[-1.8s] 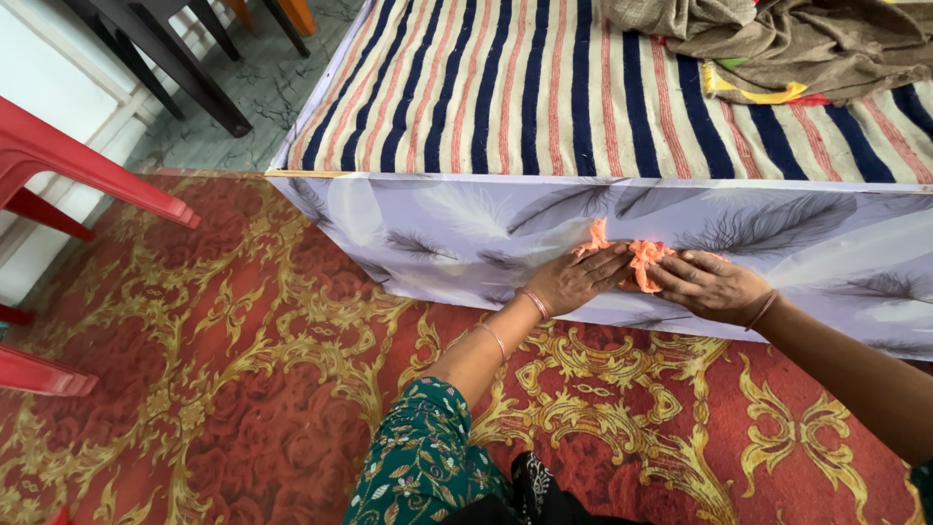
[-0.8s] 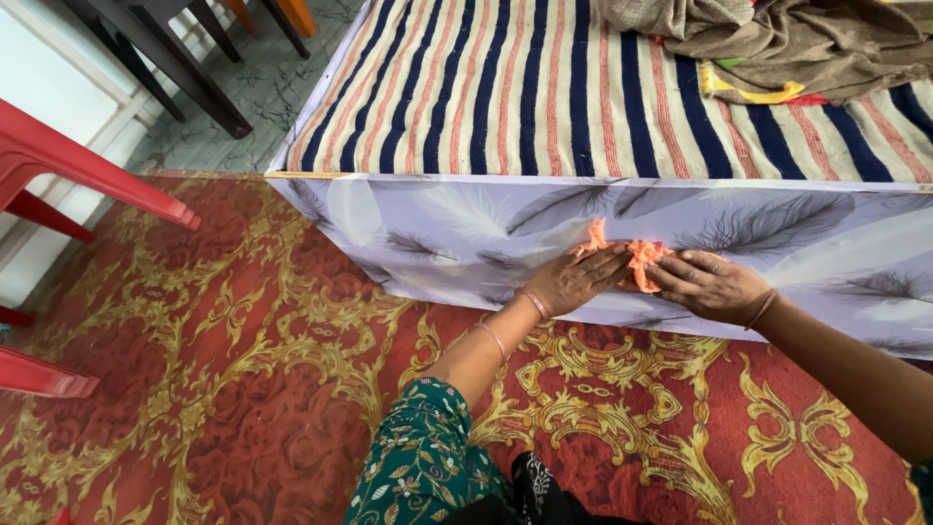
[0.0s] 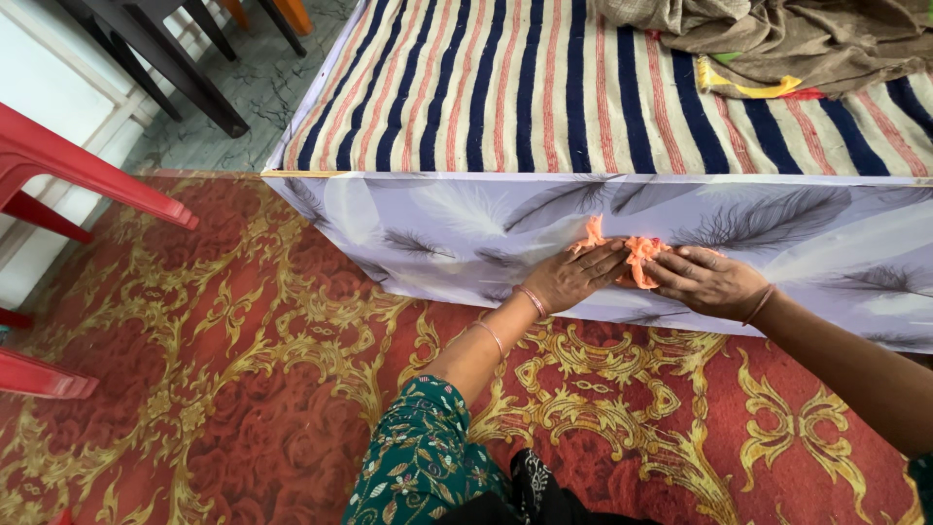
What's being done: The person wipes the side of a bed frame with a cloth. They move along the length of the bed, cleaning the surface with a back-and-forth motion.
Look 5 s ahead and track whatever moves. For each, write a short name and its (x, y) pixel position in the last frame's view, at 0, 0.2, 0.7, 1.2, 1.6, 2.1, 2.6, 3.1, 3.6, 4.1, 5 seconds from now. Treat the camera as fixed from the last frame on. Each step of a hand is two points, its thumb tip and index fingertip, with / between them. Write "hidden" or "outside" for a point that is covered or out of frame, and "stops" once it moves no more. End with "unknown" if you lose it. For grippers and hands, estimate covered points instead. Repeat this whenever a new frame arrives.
orange cloth: (636, 255) (636, 255) (650, 236) (742, 231) (716, 305) (816, 241) (922, 221) (803, 277) outside outside (727, 299)
left hand: (600, 279)/(627, 258) (602, 278)/(627, 258) (624, 261)/(649, 243) (700, 260)/(735, 231) (688, 325)/(716, 309) (796, 257)/(820, 229) (885, 239)/outside (778, 299)/(809, 272) outside (921, 235)/outside (683, 311)/(705, 290)
right hand: (676, 286)/(648, 275) (677, 285)/(647, 276) (696, 271)/(668, 258) (768, 270)/(757, 254) (758, 329)/(727, 313) (851, 278)/(822, 256) (932, 258)/(919, 247) (840, 307)/(809, 288) outside (836, 247)/(874, 219) (762, 343)/(743, 311)

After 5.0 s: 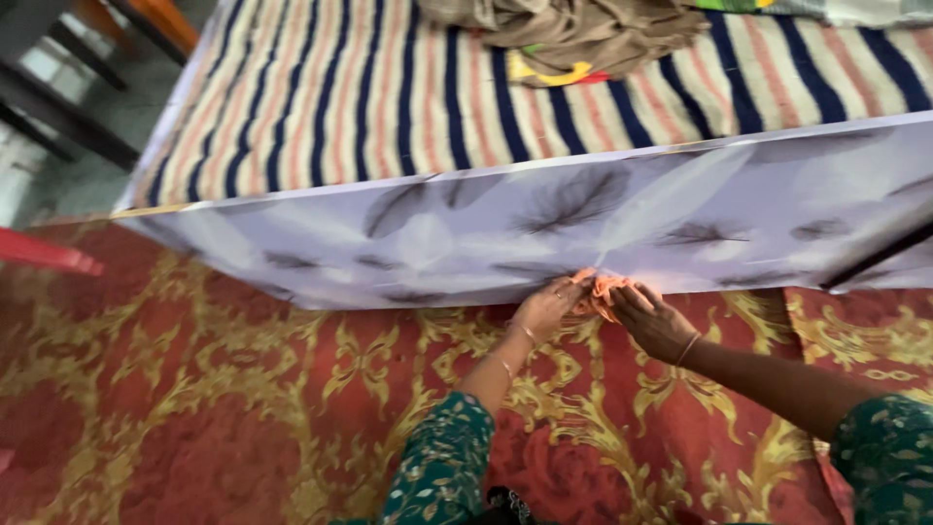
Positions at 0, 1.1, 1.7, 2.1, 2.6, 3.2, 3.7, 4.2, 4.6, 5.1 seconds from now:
orange cloth: (602, 292) (476, 347) (400, 304) (229, 276) (303, 344) (415, 350) (605, 237) (749, 190) outside (889, 49)
left hand: (565, 308)/(584, 284) (447, 365)/(464, 344) (402, 328)/(391, 301) (268, 284)/(221, 271) (352, 337)/(331, 329) (472, 355)/(454, 340) (642, 314)/(605, 258) (746, 264)/(755, 207) (898, 219)/outside (869, 118)/(893, 43)
right hand: (635, 330)/(614, 301) (509, 371)/(483, 357) (430, 334)/(413, 319) (270, 316)/(245, 290) (333, 357)/(309, 350) (446, 365)/(413, 351) (632, 266)/(623, 248) (766, 213)/(777, 207) (879, 210)/outside (876, 91)/(903, 78)

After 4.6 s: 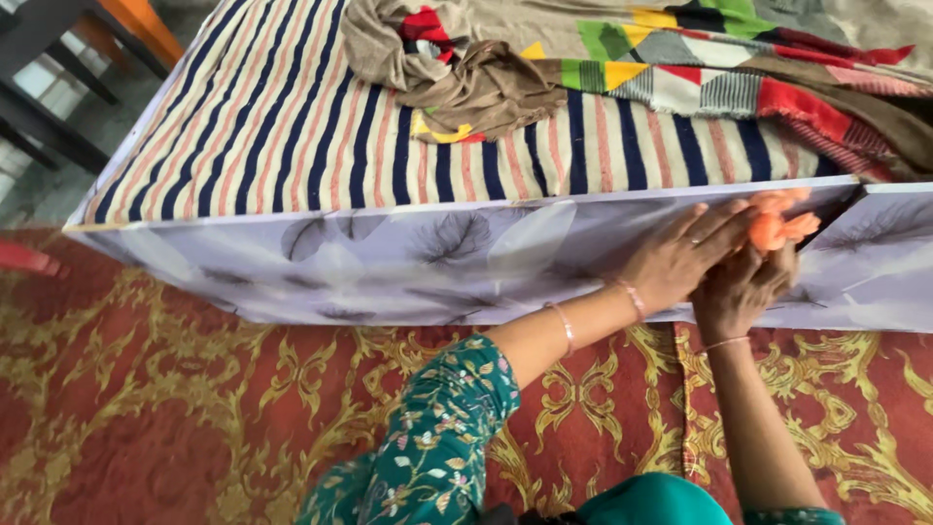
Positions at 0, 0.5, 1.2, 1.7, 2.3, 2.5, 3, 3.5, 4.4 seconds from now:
orange cloth: (774, 222) (720, 117) (777, 92) (692, 163) (644, 271) (655, 265) (785, 179) (818, 142) (733, 247)
left hand: (719, 258)/(759, 219) (701, 171)/(717, 113) (741, 129)/(773, 84) (668, 189)/(691, 161) (617, 290)/(651, 286) (634, 296)/(664, 277) (748, 208)/(786, 175) (779, 180)/(813, 144) (702, 268)/(744, 243)
right hand: (713, 249)/(756, 231) (716, 150)/(730, 142) (797, 127)/(798, 111) (684, 196)/(685, 175) (669, 293)/(646, 278) (672, 287)/(647, 279) (804, 214)/(778, 187) (818, 172)/(809, 161) (773, 252)/(742, 247)

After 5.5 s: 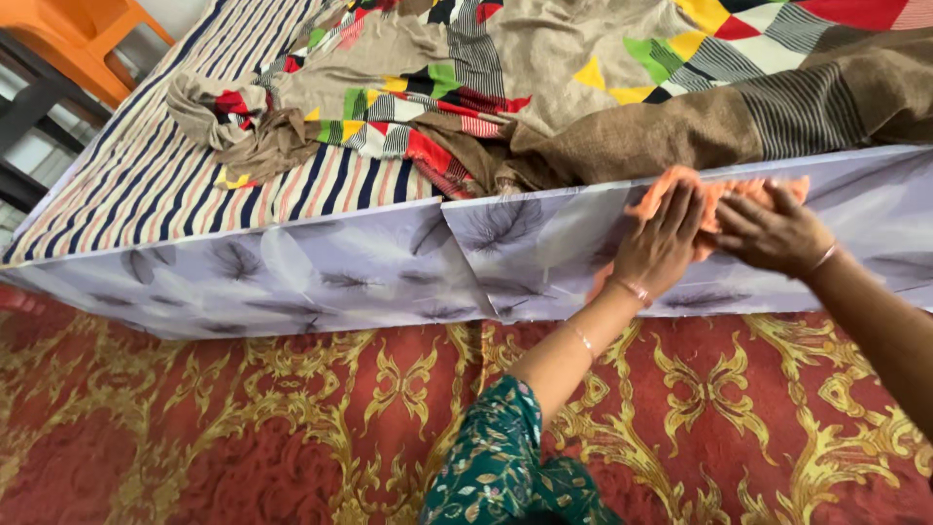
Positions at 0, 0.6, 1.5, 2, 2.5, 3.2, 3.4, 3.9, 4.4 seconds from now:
left hand: (693, 235)/(696, 193) (673, 221)/(700, 189) (676, 227)/(712, 196) stops
right hand: (725, 239)/(706, 226) (743, 233)/(727, 218) (748, 231)/(737, 217) (744, 235)/(735, 220) (749, 232)/(738, 219) stops

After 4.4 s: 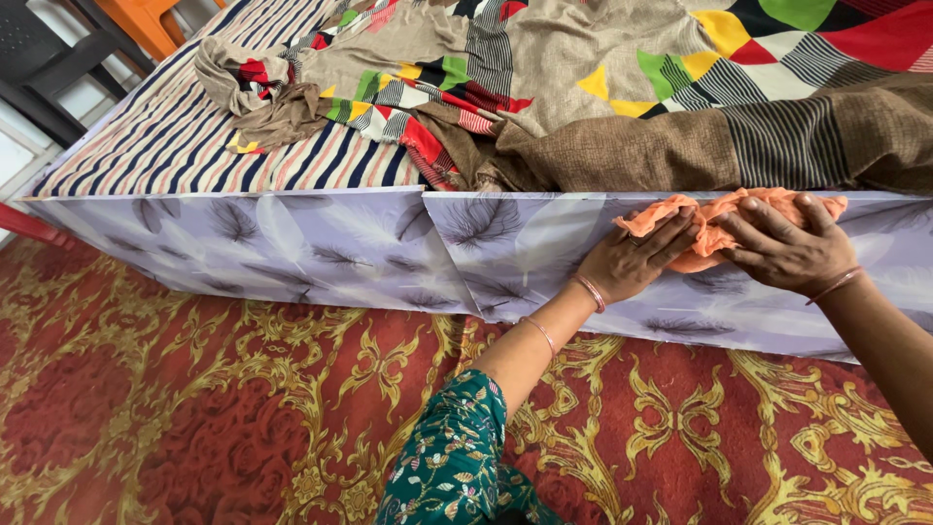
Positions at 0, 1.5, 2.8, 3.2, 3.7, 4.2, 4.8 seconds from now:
orange cloth: (710, 225) (710, 226) (704, 231) (705, 231) (706, 234) (702, 238) (623, 327)
left hand: (661, 251)/(697, 227) (659, 252)/(696, 229) (654, 254)/(692, 233) (655, 255)/(692, 234) (654, 257)/(693, 235) (651, 262)/(689, 241) (584, 340)/(617, 333)
right hand: (737, 257)/(728, 243) (737, 258)/(731, 246) (732, 260)/(726, 248) (732, 263)/(728, 250) (733, 263)/(729, 252) (728, 268)/(722, 255) (660, 346)/(629, 328)

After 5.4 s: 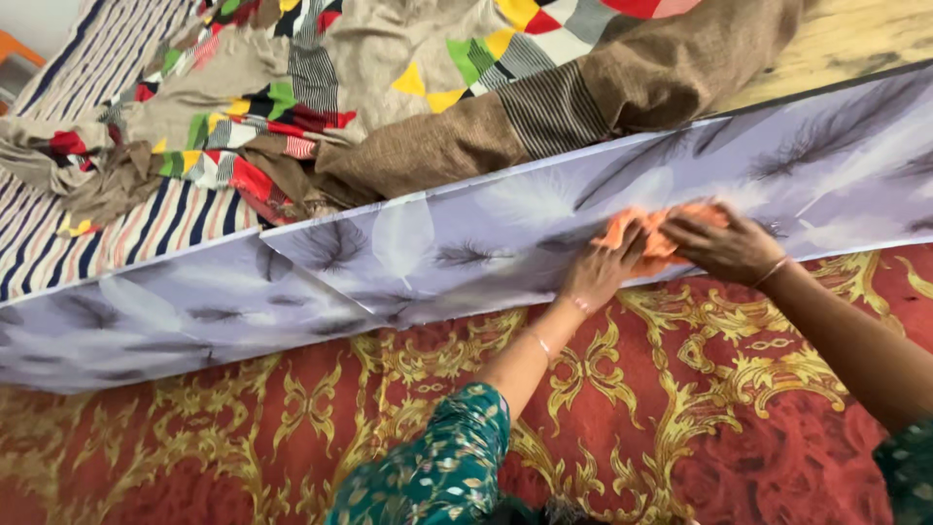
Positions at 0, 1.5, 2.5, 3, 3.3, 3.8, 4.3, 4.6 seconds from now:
orange cloth: (656, 235) (796, 196) (750, 338) (823, 234) (849, 170) (829, 158) (930, 121) outside
left hand: (624, 258)/(645, 230) (765, 227)/(801, 179) (694, 331)/(733, 331) (764, 257)/(808, 222) (795, 215)/(827, 167) (773, 221)/(795, 178) (846, 191)/(886, 151) (886, 167)/(930, 128)
right hand: (688, 257)/(660, 240) (764, 240)/(784, 197) (736, 375)/(744, 354) (786, 269)/(819, 237) (815, 212)/(843, 163) (810, 194)/(833, 149) (877, 154)/(918, 106) (896, 144)/outside

